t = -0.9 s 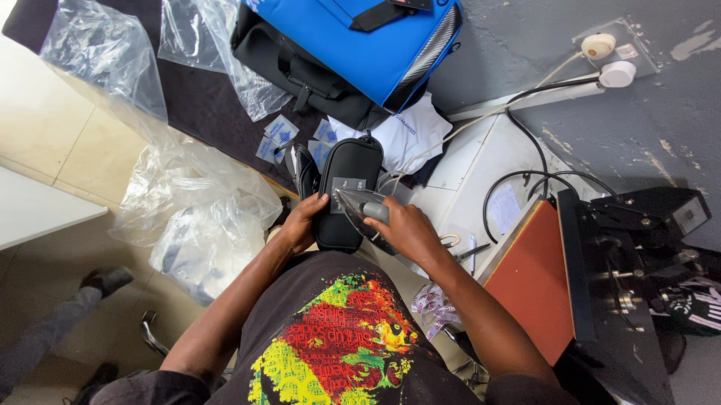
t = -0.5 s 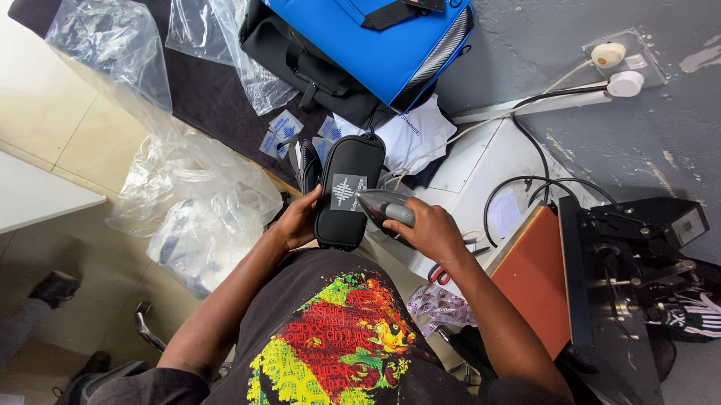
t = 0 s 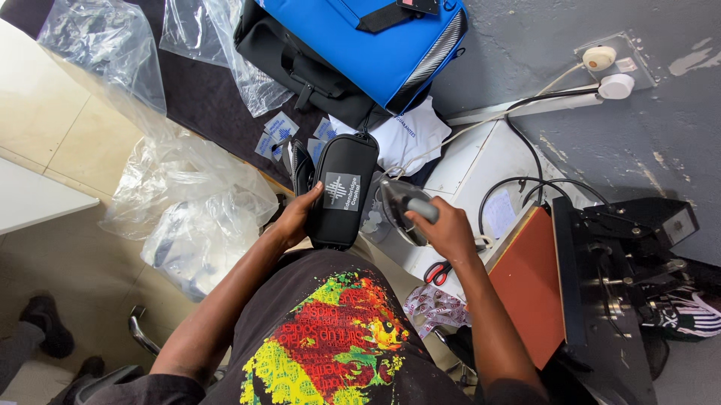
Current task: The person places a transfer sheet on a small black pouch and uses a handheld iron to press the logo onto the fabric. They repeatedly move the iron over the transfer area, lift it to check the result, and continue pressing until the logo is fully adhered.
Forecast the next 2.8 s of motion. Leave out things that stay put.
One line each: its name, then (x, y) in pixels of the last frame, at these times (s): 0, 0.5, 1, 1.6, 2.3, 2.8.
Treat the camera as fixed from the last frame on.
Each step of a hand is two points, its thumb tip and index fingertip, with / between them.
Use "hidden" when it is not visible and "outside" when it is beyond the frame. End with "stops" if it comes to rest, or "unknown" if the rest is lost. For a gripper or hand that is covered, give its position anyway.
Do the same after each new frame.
small black zip pouch: (341, 191) (342, 192) (333, 196) (334, 203) (340, 202) (348, 217)
grey handheld iron: (408, 209) (504, 205) (493, 197) (499, 192) stops
translucent logo transfer sheet: (341, 191) (342, 194) (332, 194) (336, 200) (383, 145) hidden
left hand: (327, 182)/(337, 185) (340, 192)/(331, 208) (320, 186)/(322, 189) (325, 197)/(326, 207) (306, 197)/(333, 194) (313, 200)/(347, 195)
right hand: (407, 216)/(427, 215) (510, 206)/(509, 211) (495, 201)/(494, 202) (454, 197)/(446, 201) (371, 162)/(376, 161) (333, 172)/(334, 170)

